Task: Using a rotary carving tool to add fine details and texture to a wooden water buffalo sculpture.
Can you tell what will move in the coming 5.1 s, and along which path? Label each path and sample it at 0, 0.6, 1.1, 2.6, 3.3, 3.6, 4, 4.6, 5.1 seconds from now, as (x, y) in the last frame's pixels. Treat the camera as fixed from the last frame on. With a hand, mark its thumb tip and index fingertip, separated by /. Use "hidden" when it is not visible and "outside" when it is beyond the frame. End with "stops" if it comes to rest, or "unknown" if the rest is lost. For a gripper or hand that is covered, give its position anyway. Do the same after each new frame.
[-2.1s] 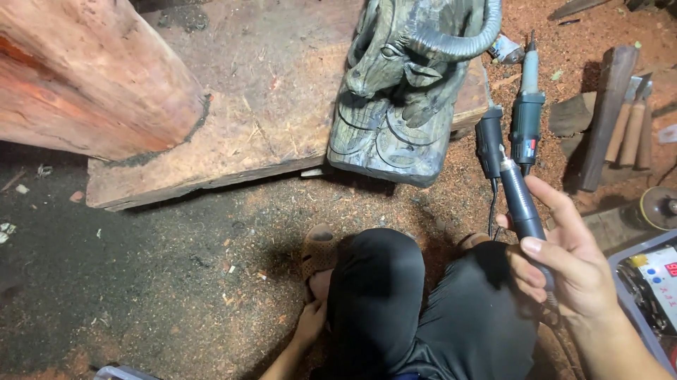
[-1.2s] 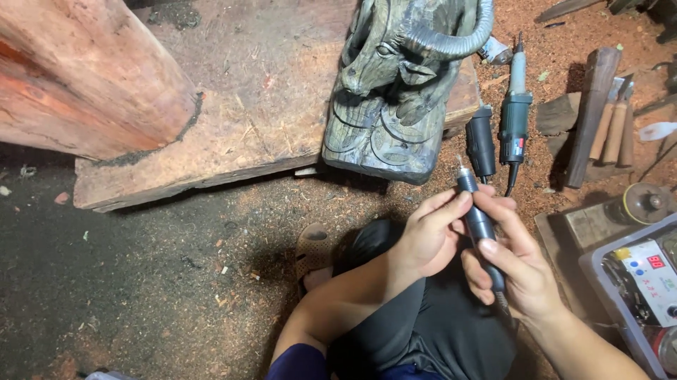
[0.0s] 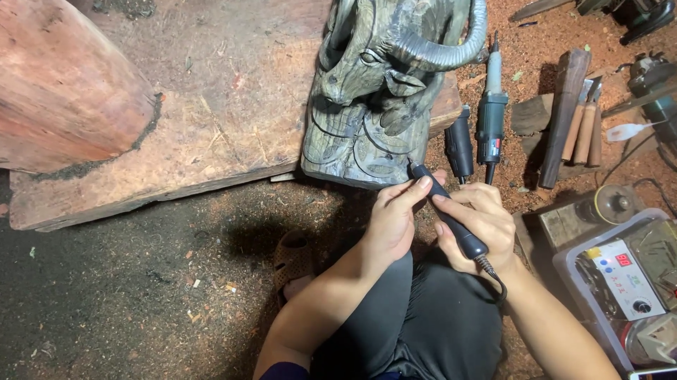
dark slim rotary carving handpiece: (449, 214) (449, 214) (449, 217) (440, 218) (437, 234) (440, 221) (437, 227) (434, 235) (429, 243)
left hand: (434, 175)/(442, 174) (436, 177)/(446, 176) (435, 178)/(446, 179) (426, 173)/(435, 179) (416, 188)/(433, 190) (425, 175)/(435, 180) (424, 181)/(433, 185) (414, 192)/(434, 195) (404, 204)/(428, 193)
right hand: (436, 224)/(433, 200) (437, 224)/(434, 201) (434, 226)/(433, 203) (424, 226)/(426, 204) (421, 242)/(420, 218) (423, 229)/(426, 206) (423, 236)/(422, 214) (416, 240)/(415, 219) (413, 248)/(412, 223)

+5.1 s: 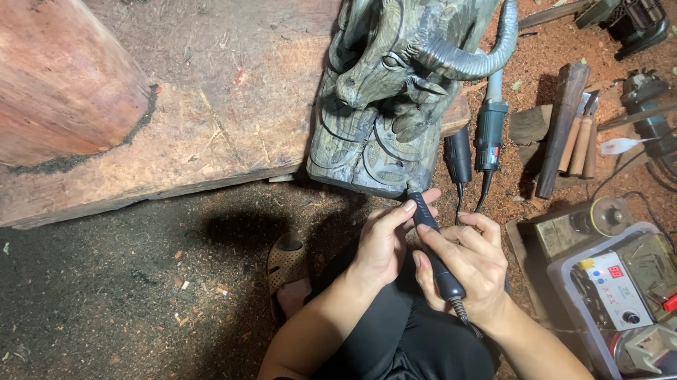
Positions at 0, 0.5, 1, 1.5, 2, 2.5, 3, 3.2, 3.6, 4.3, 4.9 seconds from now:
dark slim rotary carving handpiece: (435, 247) (427, 256) (403, 240) (417, 234) (428, 234) (459, 218) (457, 207) (460, 204) (463, 197) (521, 204) (416, 202)
wooden water buffalo sculpture: (408, 84) (408, 84) (408, 84) (408, 84) (408, 84) (408, 84) (408, 84) (408, 84) (408, 84) (369, 59) (345, 67)
left hand: (409, 207)/(432, 196) (398, 219)/(420, 199) (374, 200)/(401, 200) (390, 198)/(411, 198) (401, 197)/(417, 191) (414, 195)/(431, 183) (417, 179)/(428, 174) (422, 175)/(429, 170) (424, 175)/(438, 170) (347, 161)/(349, 157) (379, 185)/(401, 165)
right hand: (420, 252)/(421, 227) (412, 269)/(410, 244) (394, 253)/(386, 236) (410, 250)/(401, 232) (421, 247)/(411, 229) (458, 236)/(452, 212) (458, 216)/(450, 198) (461, 212)/(454, 194) (467, 211)/(462, 187) (532, 222)/(531, 198) (410, 223)/(404, 199)

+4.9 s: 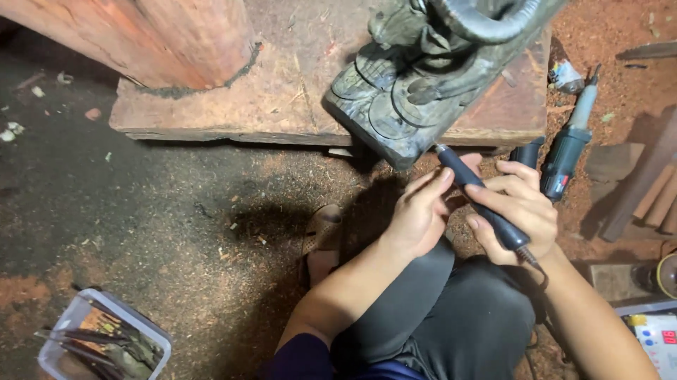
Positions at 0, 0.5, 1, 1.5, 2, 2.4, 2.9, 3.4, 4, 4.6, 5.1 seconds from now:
dark slim rotary carving handpiece: (481, 197) (452, 171) (451, 172) (461, 172) (476, 200) (457, 192) (477, 186) (472, 187) (482, 180) stops
left hand: (448, 173)/(475, 160) (419, 150)/(440, 141) (421, 151)/(441, 144) (427, 152)/(443, 146) (432, 173)/(453, 162) (420, 161)/(441, 155) (436, 155)/(450, 142) (433, 155)/(448, 147) (443, 146)/(453, 138) stops
right hand: (469, 217)/(470, 191) (440, 187)/(434, 164) (440, 185)/(435, 165) (452, 188)/(447, 168) (473, 224)/(471, 193) (450, 206)/(446, 183) (471, 197)/(466, 177) (468, 198)/(463, 178) (478, 192)/(474, 171) (476, 191)/(474, 170) (475, 188)/(471, 168)

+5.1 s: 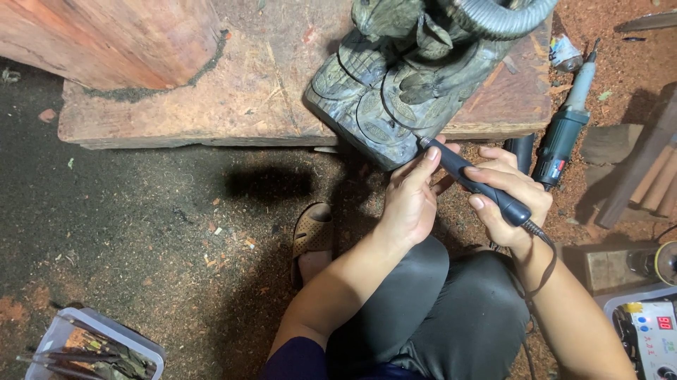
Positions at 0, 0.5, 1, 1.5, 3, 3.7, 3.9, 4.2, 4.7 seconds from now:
dark slim rotary carving handpiece: (476, 180) (481, 180) (475, 187) (472, 189) (474, 186) (473, 187) (483, 182) (498, 177) (491, 171)
left hand: (436, 149)/(445, 135) (445, 143)/(458, 140) (437, 155)/(445, 140) (434, 155)/(444, 143) (438, 152)/(444, 137) (436, 152)/(446, 139) (446, 150)/(457, 140) (462, 147)/(475, 146) (457, 141)/(465, 137)
right hand: (471, 194)/(467, 171) (479, 194)/(476, 170) (472, 203)/(469, 179) (468, 204)/(466, 178) (467, 204)/(466, 178) (466, 204)/(465, 180) (482, 200)/(480, 177) (500, 194)/(500, 168) (490, 188)/(488, 161)

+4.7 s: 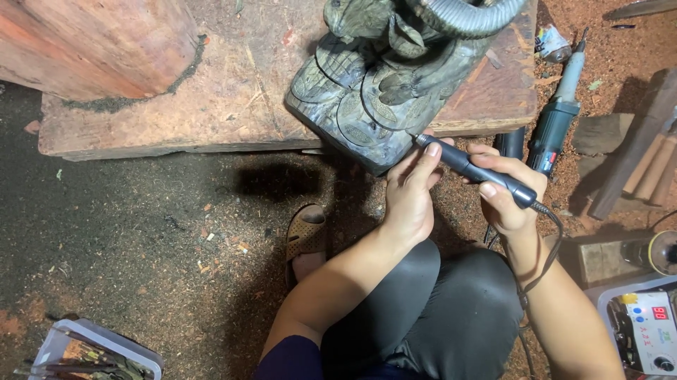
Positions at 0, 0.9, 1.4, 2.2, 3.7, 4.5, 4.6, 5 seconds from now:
dark slim rotary carving handpiece: (477, 171) (482, 160) (483, 149) (478, 203) (429, 188) (430, 196) (428, 196) (420, 196)
left hand: (439, 142)/(450, 137) (443, 139)/(450, 127) (447, 128)/(453, 130) (474, 150)/(488, 158) (431, 149)/(422, 146) (430, 162)/(425, 156) (425, 161)/(420, 155) (419, 160)/(408, 155)
right hand: (478, 188)/(475, 161) (496, 175)/(481, 147) (498, 161)/(485, 135) (499, 225)/(483, 185) (424, 200)/(437, 151) (430, 210)/(437, 161) (428, 208)/(434, 160) (420, 212)/(423, 162)

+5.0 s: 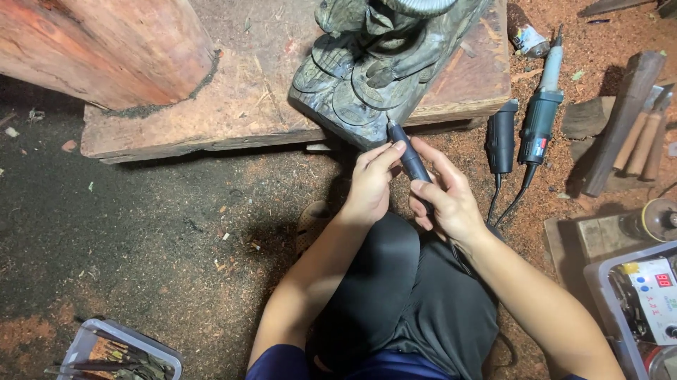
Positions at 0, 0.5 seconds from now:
dark slim rotary carving handpiece: (417, 172) (439, 174)
left hand: (413, 138)/(405, 141) (418, 174)/(422, 164)
right hand: (417, 184)/(417, 141) (442, 193)/(446, 146)

